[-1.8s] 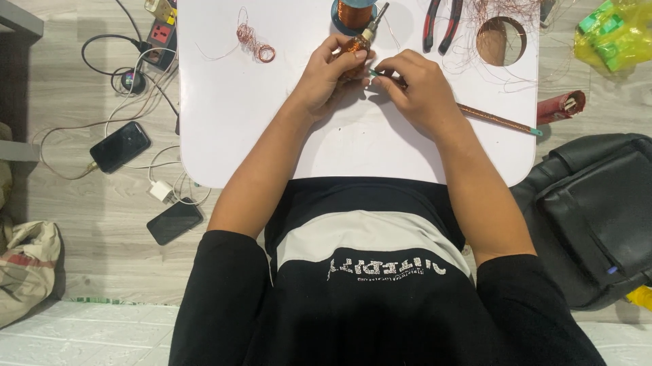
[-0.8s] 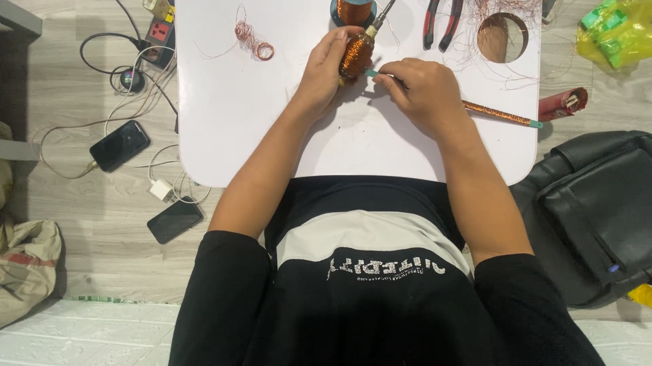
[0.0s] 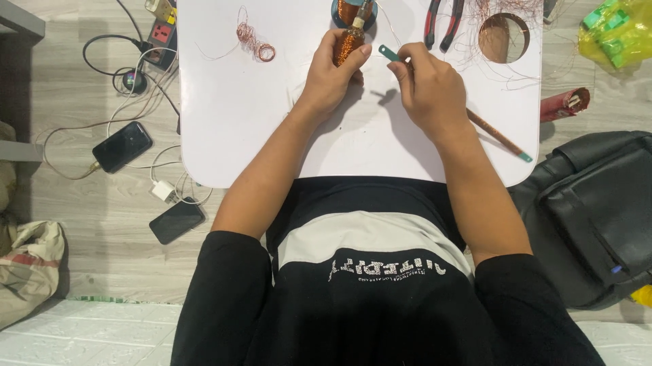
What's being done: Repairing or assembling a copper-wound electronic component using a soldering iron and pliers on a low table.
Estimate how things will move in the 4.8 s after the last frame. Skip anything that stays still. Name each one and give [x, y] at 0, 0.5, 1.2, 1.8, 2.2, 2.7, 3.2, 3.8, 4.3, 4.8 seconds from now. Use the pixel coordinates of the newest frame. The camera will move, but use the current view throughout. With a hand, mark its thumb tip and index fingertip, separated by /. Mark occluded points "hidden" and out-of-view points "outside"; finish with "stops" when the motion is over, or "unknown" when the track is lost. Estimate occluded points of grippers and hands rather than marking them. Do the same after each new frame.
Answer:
tool with copper-wire-wound handle: [352, 41] [352, 40] [357, 44] [358, 46] [354, 42] [354, 40] [356, 42] [353, 42] [346, 35] [344, 29]
green hacksaw blade wrapped in copper wire: [456, 105] [473, 112] [501, 147] [518, 137] [514, 143] [518, 121] [537, 122] [555, 146] [551, 157] [554, 153]
left hand: [365, 49]/[360, 38] [366, 48]/[361, 33] [372, 53]/[365, 36] [374, 56]/[371, 40] [370, 50]/[366, 34] [368, 46]/[365, 33] [370, 49]/[364, 32] [366, 48]/[362, 32] [361, 41]/[359, 30] [357, 35]/[354, 24]
right hand: [394, 62]/[403, 58] [402, 84]/[404, 86] [426, 96]/[424, 98] [459, 92]/[452, 96] [452, 117]/[446, 123] [474, 109]/[463, 105] [498, 86]/[491, 82] [513, 96]/[506, 96] [478, 149]/[475, 143] [509, 156]/[498, 148]

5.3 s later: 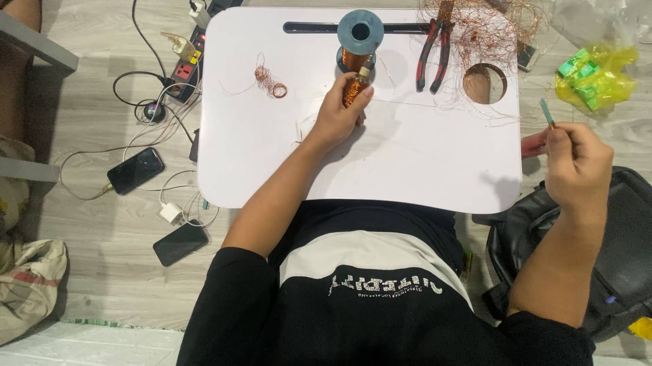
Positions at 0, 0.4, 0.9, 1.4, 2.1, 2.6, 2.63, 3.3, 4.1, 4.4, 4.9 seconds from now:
tool with copper-wire-wound handle: [358, 86] [353, 83] [346, 81] [348, 83] [330, 76] [328, 73] [329, 74] [318, 68] [293, 61] [257, 55] [258, 54]
green hacksaw blade wrapped in copper wire: [573, 168] [569, 206] [578, 206] [613, 178] [609, 183] [612, 189] [615, 179] [603, 199] [608, 189] [551, 185] [525, 183]
left hand: [369, 90]/[365, 78] [366, 86]/[361, 77] [359, 84]/[354, 73] [361, 85]/[355, 73] [344, 75]/[336, 62] [340, 74]/[332, 60] [343, 75]/[334, 61] [332, 68]/[323, 58] [303, 54]/[303, 53] [267, 48]/[269, 44] [264, 50]/[272, 44]
right hand: [549, 136]/[536, 140] [519, 180]/[515, 175] [526, 204]/[519, 192] [596, 149]/[589, 153] [593, 172]/[587, 172] [592, 141]/[585, 143] [603, 133]/[593, 139] [599, 144]/[584, 146] [591, 153]/[578, 161] [514, 173]/[510, 162] [470, 170]/[470, 155]

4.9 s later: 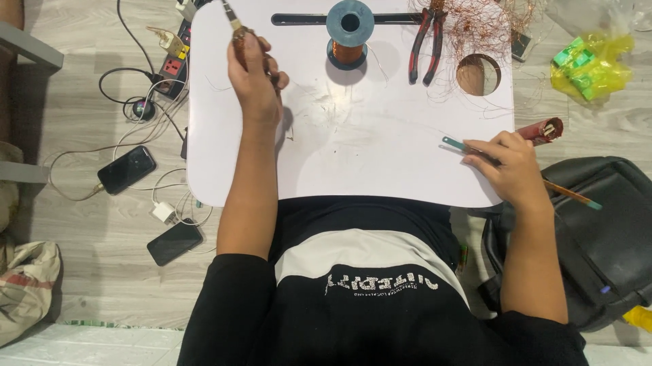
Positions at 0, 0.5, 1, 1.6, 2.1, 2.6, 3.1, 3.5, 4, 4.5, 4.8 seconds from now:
tool with copper-wire-wound handle: [242, 45] [294, 55] [320, 66] [327, 71] [315, 73] [325, 73] [331, 79] [342, 87] [345, 88] stops
green hacksaw blade wrapped in copper wire: [522, 174] [513, 170] [513, 170] [513, 170] [513, 170] [513, 170] [513, 170] [513, 170] [513, 170] [516, 144] [514, 115]
left hand: [248, 41]/[257, 34] [301, 54]/[308, 47] [331, 69]/[332, 53] [315, 59]/[331, 59] [310, 63]/[325, 60] [308, 58]/[334, 61] [322, 62]/[336, 69] [330, 67]/[351, 81] [346, 81]/[354, 83] [340, 75]/[356, 87] [333, 68]/[357, 79]
right hand: [466, 161]/[466, 146] [403, 138]/[409, 103] [360, 101]/[355, 100] [366, 100]/[367, 105] [364, 111]/[364, 113] [368, 103]/[368, 104] [374, 92]/[374, 95] [375, 88]/[376, 90] [369, 92]/[371, 95] [373, 90]/[375, 96] [369, 92]/[370, 100]

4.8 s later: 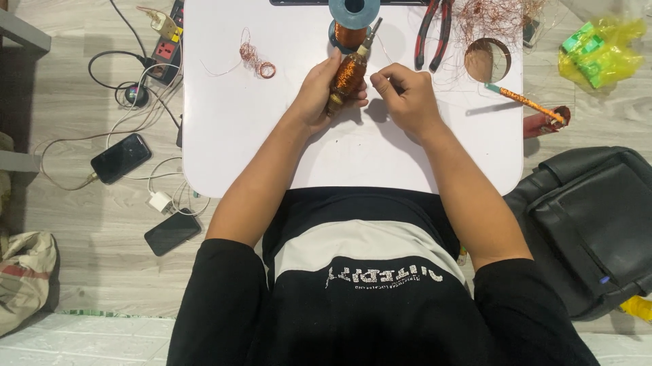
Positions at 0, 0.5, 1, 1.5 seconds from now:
left hand: [336, 50]/[361, 63] [351, 61]/[360, 71] [337, 53]/[357, 59] [358, 71]/[356, 65]

